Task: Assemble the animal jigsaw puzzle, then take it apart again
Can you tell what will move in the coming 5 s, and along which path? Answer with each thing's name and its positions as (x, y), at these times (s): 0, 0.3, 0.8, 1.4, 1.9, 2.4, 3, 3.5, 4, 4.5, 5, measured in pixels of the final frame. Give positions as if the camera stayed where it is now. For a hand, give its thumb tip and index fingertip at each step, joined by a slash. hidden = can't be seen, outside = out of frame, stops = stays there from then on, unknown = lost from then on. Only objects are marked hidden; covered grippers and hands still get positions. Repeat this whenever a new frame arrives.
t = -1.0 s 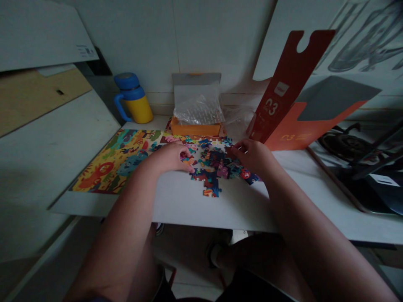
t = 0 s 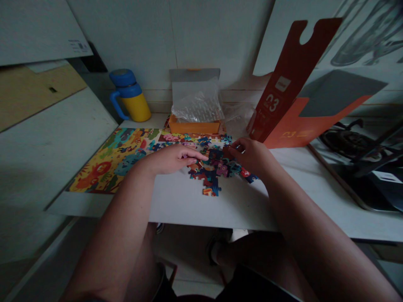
orange and teal animal puzzle piece: (191, 164) (196, 185) (195, 186) (195, 186) (195, 187) (197, 184) (209, 201) (209, 200) (208, 200) (209, 197) (211, 201)
left hand: (195, 162)/(206, 161) (201, 184)/(202, 179) (202, 180)/(207, 184) (205, 176)/(207, 176) (199, 185)/(196, 175) (191, 195)/(194, 180) (212, 203)/(207, 196) (209, 202)/(204, 192) (210, 180)/(200, 181) (203, 180)/(202, 174) (203, 178)/(200, 173)
right hand: (229, 149)/(232, 152) (229, 150)/(232, 152) (230, 150)/(231, 152) (230, 151)/(231, 152) (229, 151)/(231, 153) (229, 151)/(231, 152) (230, 151)/(231, 153) (229, 152)/(230, 153) (232, 150)/(235, 150) (209, 213)/(210, 189) (218, 214)/(211, 195)

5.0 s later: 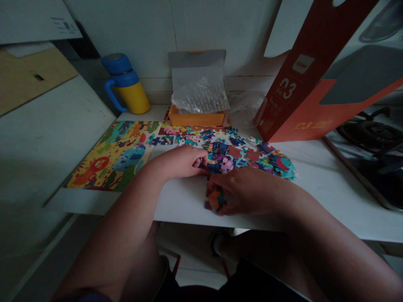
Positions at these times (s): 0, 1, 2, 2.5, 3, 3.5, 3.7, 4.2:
brown puzzle piece with teal tab: (234, 152) (234, 152) (220, 157) (201, 191) (199, 197) stops
left hand: (206, 174)/(203, 168) (206, 174)/(201, 169) (218, 159)/(211, 155) (206, 197)/(204, 187) (206, 193)/(199, 191) (206, 192)/(201, 190) (206, 191)/(201, 188) (207, 197)/(201, 190)
right hand: (222, 212)/(215, 193) (225, 213)/(218, 195) (224, 157)/(228, 161) (213, 183)/(222, 183) (217, 191)/(225, 192) stops

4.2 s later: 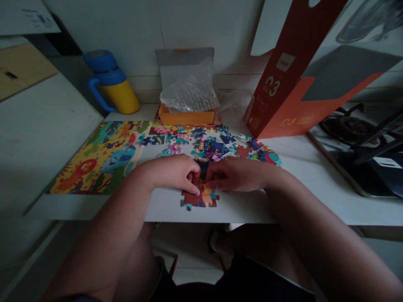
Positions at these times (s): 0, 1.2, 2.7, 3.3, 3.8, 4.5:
brown bear face puzzle piece: (242, 152) (242, 152) (203, 161) (198, 170) (197, 170) (201, 155)
left hand: (199, 195)/(192, 188) (160, 112)/(158, 131) (204, 155)/(196, 162) (202, 161)/(201, 163) (203, 161)/(201, 160) (201, 157)/(197, 155)
right hand: (209, 188)/(213, 188) (276, 106)/(268, 121) (208, 156)/(209, 158) (206, 172)/(210, 175) (206, 174)/(207, 171) (204, 170)/(205, 166)

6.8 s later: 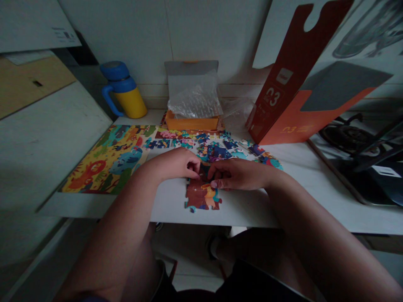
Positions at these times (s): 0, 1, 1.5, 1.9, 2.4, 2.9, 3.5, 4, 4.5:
left hand: (197, 178)/(195, 176) (191, 171)/(192, 172) (191, 172)/(191, 172) (191, 172)/(192, 172) (193, 173)/(193, 173) (195, 181)/(193, 175) (189, 177)/(193, 173) stops
right hand: (211, 189)/(211, 185) (213, 188)/(211, 185) (213, 187)/(211, 184) (212, 187)/(210, 184) (213, 187)/(210, 184) (212, 186)/(206, 186) (211, 187)/(205, 189) (201, 191)/(196, 175) (200, 191)/(196, 180)

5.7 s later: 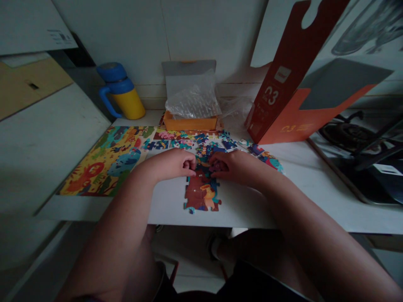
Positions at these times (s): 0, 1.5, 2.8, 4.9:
left hand: (194, 175)/(191, 172) (171, 138)/(171, 142) (185, 152)/(180, 146) (180, 143)/(175, 144)
right hand: (214, 176)/(212, 166) (226, 156)/(232, 152) (232, 148)/(237, 149) (255, 153)/(272, 158)

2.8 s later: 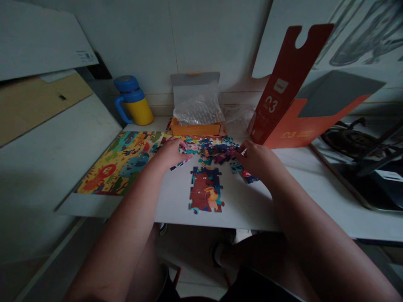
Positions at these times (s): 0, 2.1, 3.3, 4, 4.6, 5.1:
dark puzzle piece with orange patch: hidden hidden hidden (253, 152) (242, 140) (215, 154)
left hand: (190, 156)/(186, 150) (186, 147)/(181, 148) (200, 159)/(196, 160) (205, 172)/(202, 172) (202, 164)/(200, 166) (207, 163)/(211, 155)
right hand: (235, 152)/(240, 154) (258, 158)/(274, 162) unknown

